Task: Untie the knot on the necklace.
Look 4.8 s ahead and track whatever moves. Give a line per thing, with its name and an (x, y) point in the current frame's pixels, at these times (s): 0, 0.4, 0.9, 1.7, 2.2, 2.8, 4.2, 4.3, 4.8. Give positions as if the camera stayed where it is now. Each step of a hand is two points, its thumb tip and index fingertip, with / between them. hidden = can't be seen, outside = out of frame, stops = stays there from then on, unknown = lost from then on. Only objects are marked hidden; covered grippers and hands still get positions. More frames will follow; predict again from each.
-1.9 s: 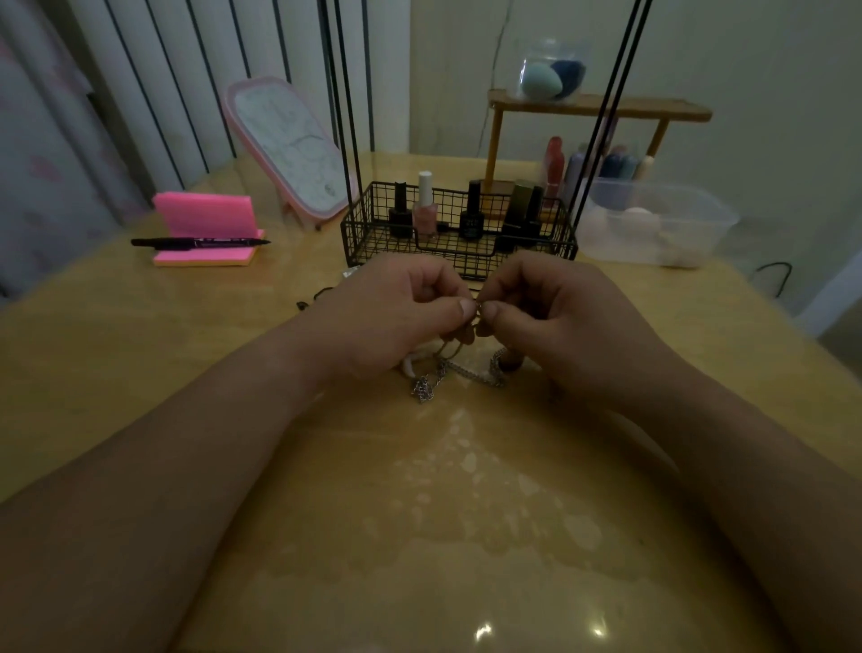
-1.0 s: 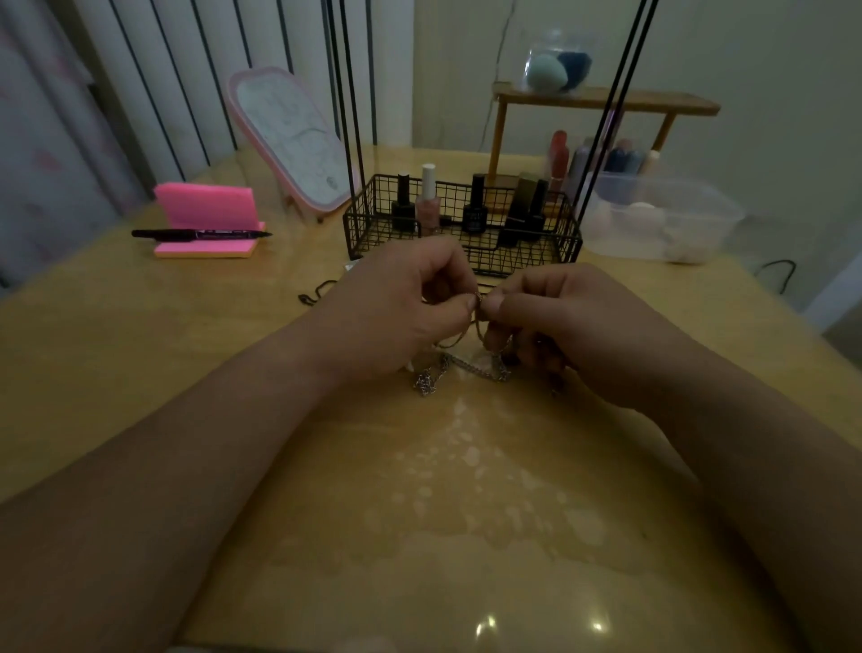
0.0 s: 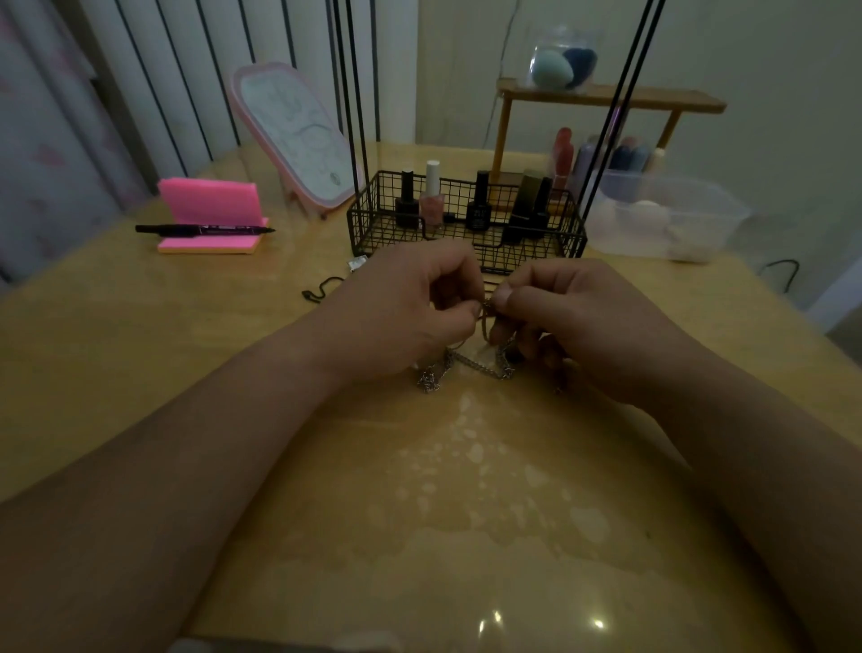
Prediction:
left hand: (478, 311)/(477, 307) (485, 305)/(484, 300) (481, 304)/(475, 308) (484, 297)/(480, 301) (474, 289)/(475, 299) (476, 297)/(477, 301) (468, 299)/(461, 305) (469, 301)/(466, 308) (477, 300)/(474, 315)
right hand: (501, 300)/(496, 315) (501, 294)/(502, 307) (491, 298)/(493, 311) (495, 297)/(498, 300) (497, 293)/(498, 301) (498, 296)/(496, 309) (484, 302)/(486, 301) stops

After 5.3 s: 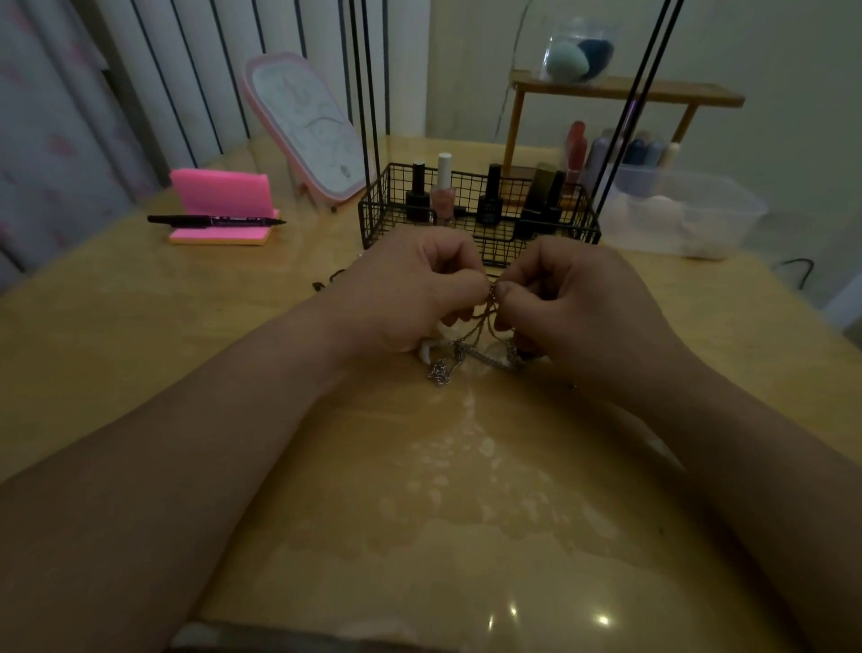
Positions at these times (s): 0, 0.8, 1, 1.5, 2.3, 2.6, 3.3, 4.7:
left hand: (476, 289)/(474, 302) (472, 283)/(471, 291) (477, 281)/(477, 300) (480, 301)/(488, 296) (483, 291)/(485, 293) (480, 298)/(486, 289) (476, 285)/(489, 269) (486, 293)/(482, 307)

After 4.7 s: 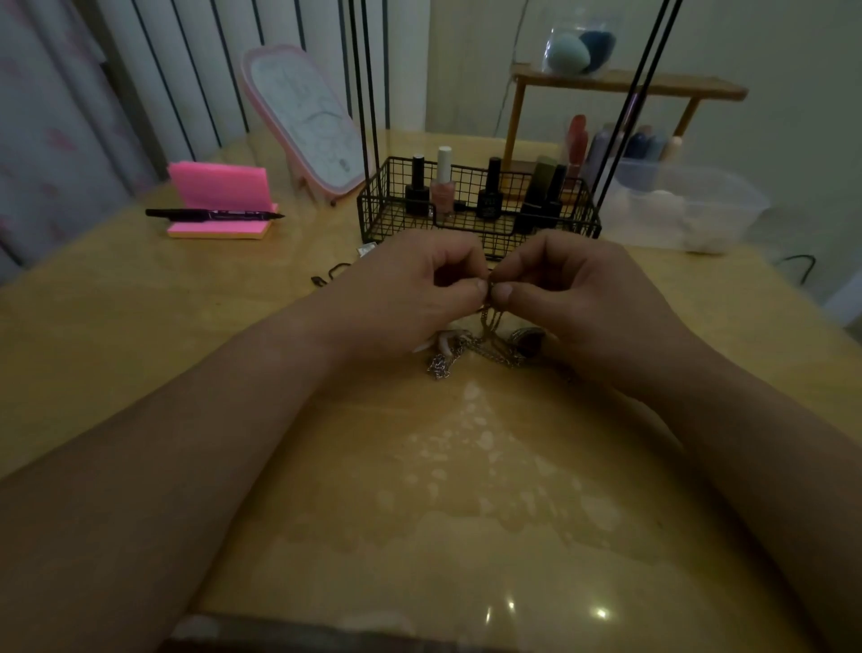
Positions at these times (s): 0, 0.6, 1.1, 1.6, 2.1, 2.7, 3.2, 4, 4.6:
gold chain necklace with white pendant: (490, 304) (485, 311) (486, 308) (488, 304) (494, 292) (492, 296) (482, 303) (490, 287) (490, 282)
left hand: (485, 287)/(481, 301) (488, 295)/(482, 308) (481, 292)/(475, 304) (476, 290)/(473, 304) (480, 279)/(479, 291) (482, 285)/(483, 293) (477, 283)/(477, 295) (477, 267)/(478, 274) (478, 254)/(479, 267)
right hand: (499, 291)/(499, 281) (494, 297)/(498, 298) (498, 296)/(497, 291) (499, 285)/(499, 287) (514, 269)/(506, 278) (506, 276)/(503, 283) (493, 290)/(493, 288) (501, 261)/(503, 268) (502, 252)/(500, 259)

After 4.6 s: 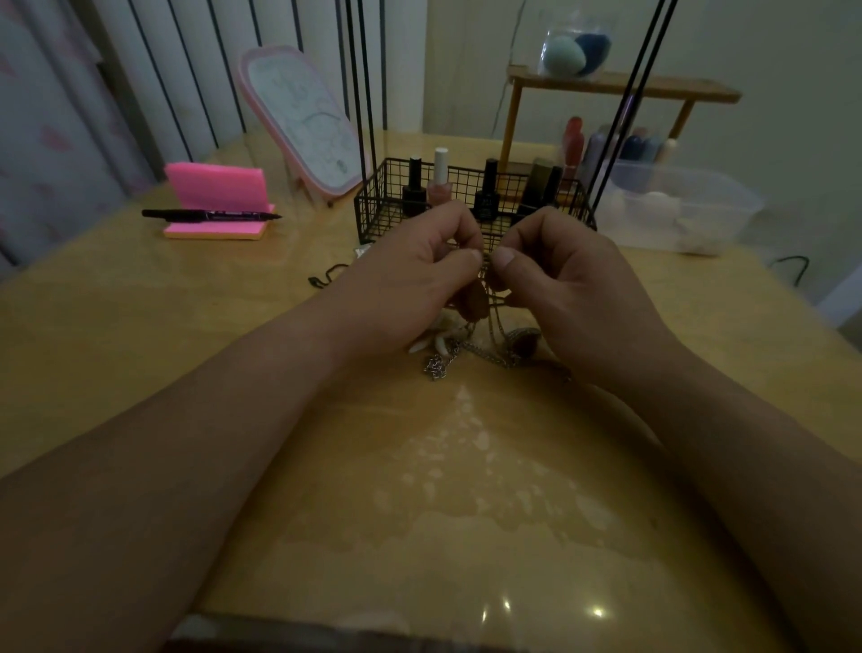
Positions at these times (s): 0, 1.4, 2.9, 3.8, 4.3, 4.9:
left hand: (474, 254)/(475, 268) (464, 278)/(464, 258) stops
right hand: (498, 253)/(496, 260) (491, 284)/(486, 253) (480, 283)/(489, 288) (507, 279)/(494, 282) (482, 300)/(489, 279) (494, 273)/(501, 281)

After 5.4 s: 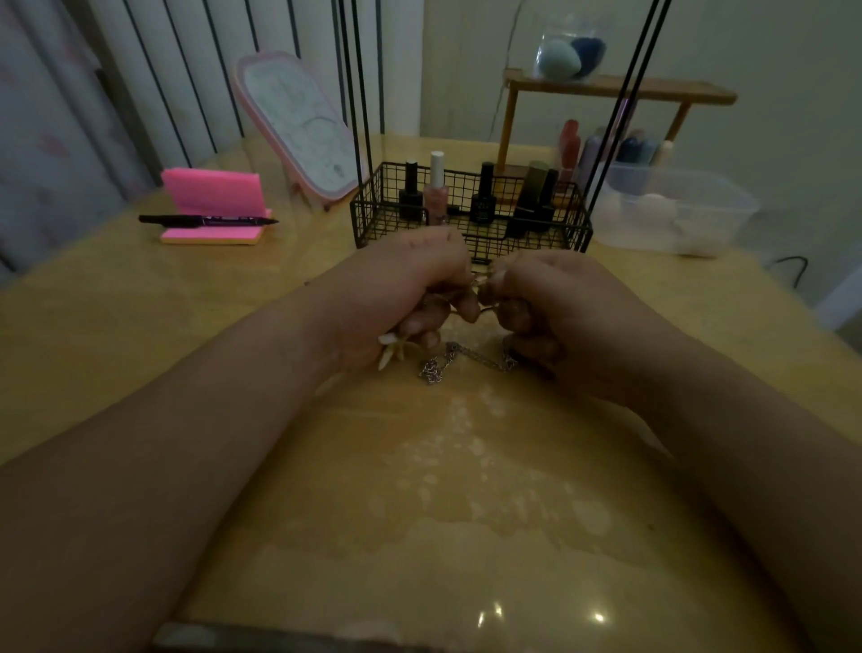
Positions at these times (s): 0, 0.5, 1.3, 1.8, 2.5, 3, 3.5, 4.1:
gold chain necklace with white pendant: (477, 285) (477, 271) (476, 273) (483, 272) (475, 290) (473, 295) (494, 296) (511, 299)
left hand: (463, 275)/(468, 277) (464, 270)/(464, 275) (460, 272)/(458, 273) (463, 271)/(470, 272) (461, 273)/(465, 275) (469, 269)/(473, 275) (480, 297)/(489, 299) (485, 299)/(482, 312)
right hand: (490, 282)/(496, 301) (497, 256)/(491, 279) (502, 239)/(493, 280) (499, 265)/(507, 294) (519, 241)/(507, 260) (504, 258)/(508, 280) (520, 237)/(516, 250) (588, 186)/(550, 197)

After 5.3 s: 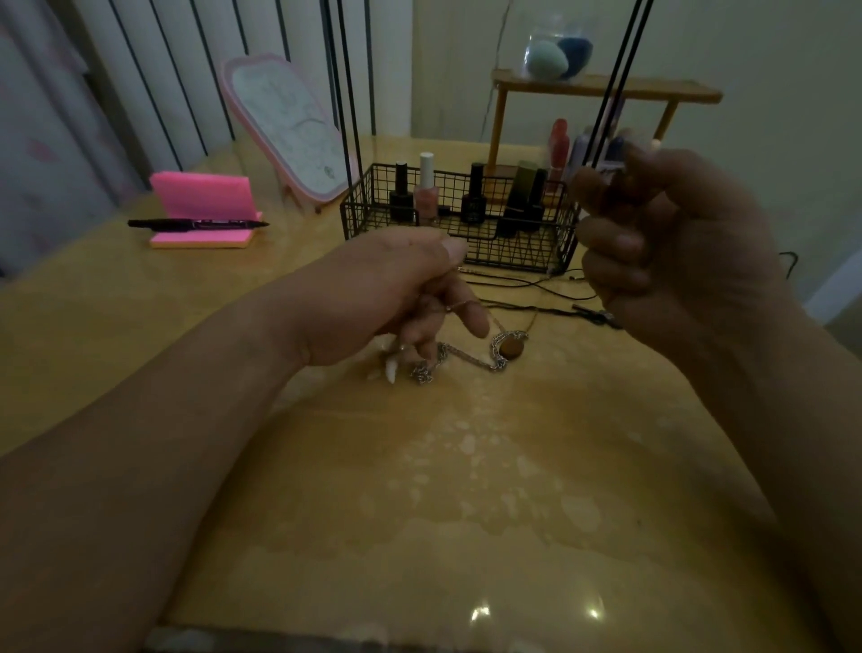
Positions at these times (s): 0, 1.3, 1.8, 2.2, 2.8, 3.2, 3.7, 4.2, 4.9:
gold chain necklace with white pendant: (519, 320) (477, 261) (493, 317) (488, 333) (482, 333) (482, 333) (482, 333) hidden hidden
silver chain necklace with brown pendant: (466, 357) (466, 357) (466, 357) (466, 357) (456, 365) (426, 348) (477, 294) (459, 334) (458, 314)
left hand: (459, 252)/(456, 291) (334, 291)/(359, 310) (362, 310)/(371, 306) (366, 319)/(377, 304) (445, 352)/(443, 361) (435, 299)/(459, 301) (435, 273)/(478, 271) (453, 277)/(518, 276) (442, 299)/(464, 292)
right hand: (619, 159)/(608, 162) (614, 214)/(594, 195) (634, 288)/(627, 278) (632, 307)/(623, 302) (472, 381)/(463, 362) (443, 358)/(431, 366) (528, 260)/(520, 308) (474, 300)/(446, 261) (486, 300)/(474, 334)

